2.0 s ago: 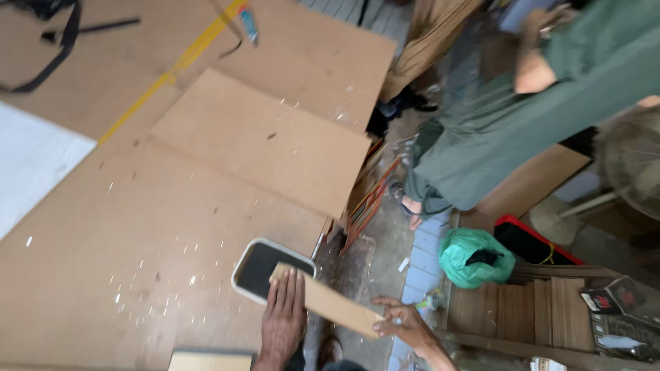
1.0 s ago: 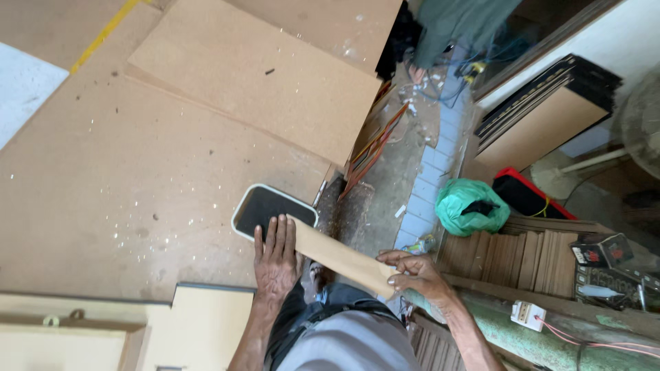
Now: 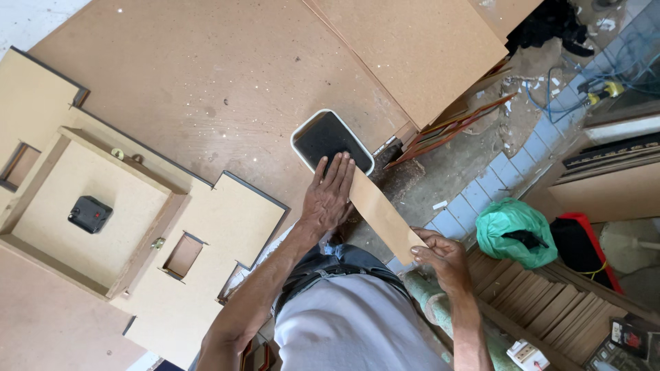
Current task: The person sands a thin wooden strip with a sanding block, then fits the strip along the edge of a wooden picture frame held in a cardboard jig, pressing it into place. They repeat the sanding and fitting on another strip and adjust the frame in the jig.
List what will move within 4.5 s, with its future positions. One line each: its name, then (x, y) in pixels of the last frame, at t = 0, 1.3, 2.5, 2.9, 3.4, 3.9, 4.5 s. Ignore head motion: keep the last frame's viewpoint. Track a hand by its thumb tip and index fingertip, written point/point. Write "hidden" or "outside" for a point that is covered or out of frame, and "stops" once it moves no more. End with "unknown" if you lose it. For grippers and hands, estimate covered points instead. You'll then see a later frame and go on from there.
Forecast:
flat brown paper tape strip: (379, 213) (364, 185) (145, 242) (151, 232) (149, 232) (153, 227) (141, 232)
left hand: (348, 202)/(349, 162) (365, 209)/(366, 164) (105, 283)/(98, 289) (113, 274)/(106, 278) (116, 276)/(109, 280) (118, 275)/(110, 279) (108, 274)/(100, 278)
right hand: (415, 252)/(418, 254) (395, 216)/(399, 214) (179, 189)/(186, 183) (186, 180)/(189, 174) (178, 180)/(182, 175) (182, 172)/(187, 168) (170, 187)/(132, 159)

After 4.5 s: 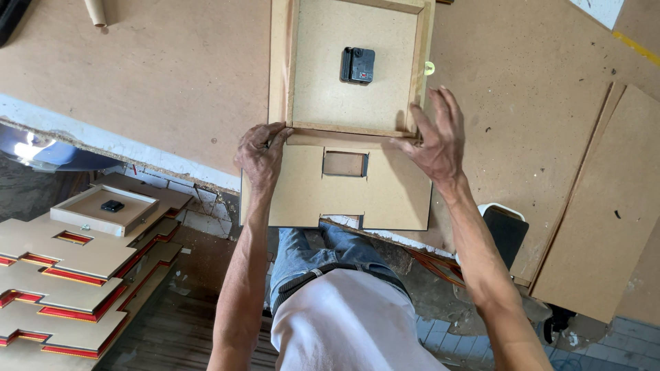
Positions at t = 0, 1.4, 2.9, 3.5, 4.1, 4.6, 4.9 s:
flat brown paper tape strip: (342, 139) (337, 136) (340, 136) (331, 135) (316, 134) (319, 135) (323, 134)
left hand: (289, 129)/(282, 123) (290, 133)/(292, 120) (309, 164)/(300, 134) (370, 172)/(344, 138) (382, 152)/(389, 142) (387, 147)/(387, 137) (394, 139)/(396, 128)
right hand: (389, 141)/(412, 105) (386, 138)/(388, 132) (376, 183)/(385, 153) (364, 186)/(376, 155) (370, 180)/(375, 166) (406, 165)/(415, 155) (393, 170)/(401, 158)

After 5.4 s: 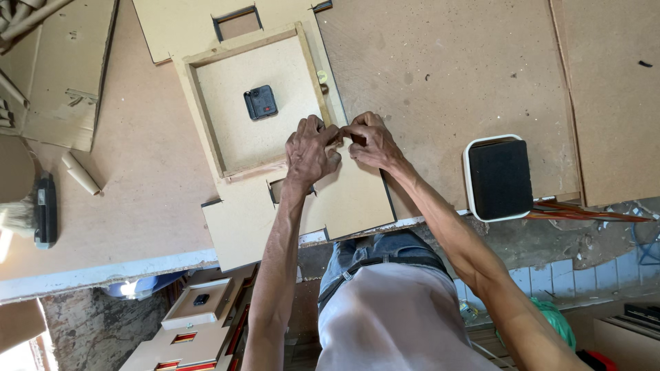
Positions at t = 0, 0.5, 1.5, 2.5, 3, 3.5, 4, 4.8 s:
flat brown paper tape strip: (280, 167) (280, 166) (284, 164) (284, 157) (272, 165) (273, 165) (274, 167) (257, 210)
red and gold framed wall clock: (260, 103) (260, 103) (260, 103) (260, 103) (260, 103) (260, 103) (255, 106) (242, 151)
left hand: (332, 155)/(336, 134) (338, 151)/(340, 142) (337, 138)/(333, 120) (240, 171)/(225, 153) (248, 170)/(224, 147) (230, 166)/(190, 146) (233, 172)/(196, 153) (134, 229)/(137, 216)
right hand: (350, 148)/(337, 132) (344, 151)/(338, 138) (362, 163)/(360, 140) (324, 143)/(326, 133) (290, 156)/(308, 138) (293, 155)/(321, 105) (305, 198)/(321, 147) (261, 273)/(248, 238)

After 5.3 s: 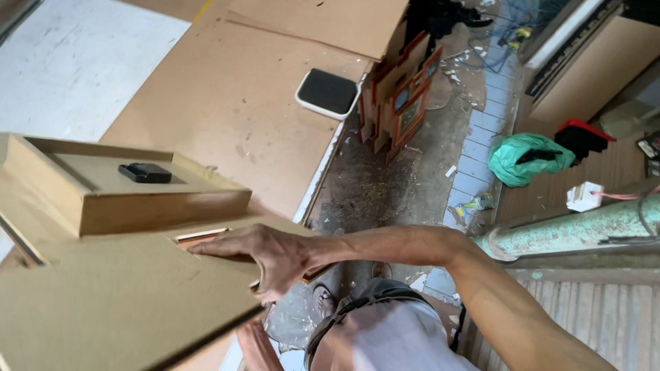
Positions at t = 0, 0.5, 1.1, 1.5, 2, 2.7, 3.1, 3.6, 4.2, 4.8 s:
red and gold framed wall clock: (139, 211) (339, 131) (555, 56) (506, 77) (453, 106) (440, 85) (417, 90) stops
left hand: (210, 277)/(232, 248) (313, 185)/(337, 165) (461, 79)/(488, 92) (451, 114)/(448, 136) (381, 191)/(379, 207) (398, 178)/(396, 193) (397, 198)/(399, 209) (383, 301)/(385, 303) outside outside
right hand: (261, 297)/(208, 246) (548, 183)/(527, 191) outside (574, 68)/(555, 64) (471, 77)/(467, 78) (443, 45)/(442, 53) (428, 95)/(429, 100) (371, 229)/(369, 232) outside outside

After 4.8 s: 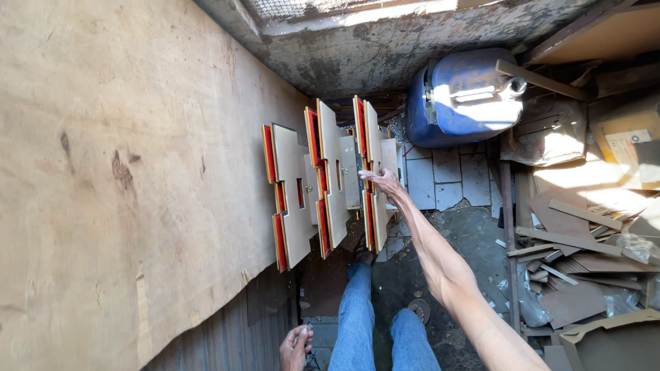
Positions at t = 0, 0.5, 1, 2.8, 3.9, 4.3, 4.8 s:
red and gold framed wall clock: (375, 173) (433, 214) outside outside outside stops
left hand: (309, 315)/(311, 312) (351, 272)/(356, 268) (558, 289)/(578, 229) unknown
right hand: (349, 172)/(371, 165) (455, 237)/(448, 224) outside outside outside outside outside

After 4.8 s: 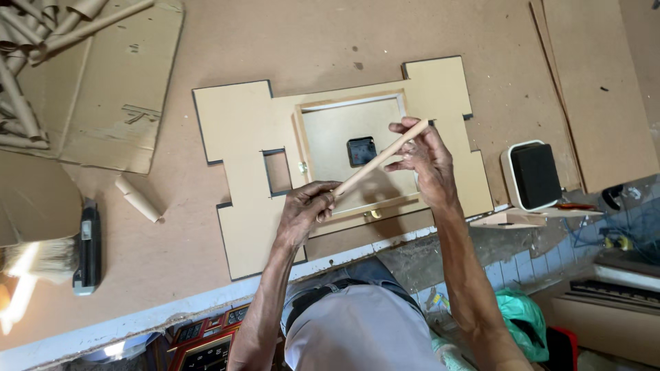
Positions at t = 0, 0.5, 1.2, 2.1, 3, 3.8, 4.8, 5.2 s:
curled brown paper tape strip: (379, 159) (492, 204) (533, 245) (530, 240) (520, 236) (526, 266) (525, 188) (527, 188)
left hand: (331, 195)/(339, 186) (440, 218)/(446, 207) (535, 252)/(550, 239) (533, 231)/(535, 221) (521, 220)/(528, 213) (513, 255)/(508, 250) (524, 177)/(517, 157) (524, 171)/(523, 154)
right hand: (411, 148)/(407, 127) (513, 213)/(531, 189) (556, 242)/(547, 247) (515, 255)/(549, 213) (520, 264)/(530, 246) (522, 267)/(522, 265) (528, 204)/(530, 199) (527, 198)/(536, 197)

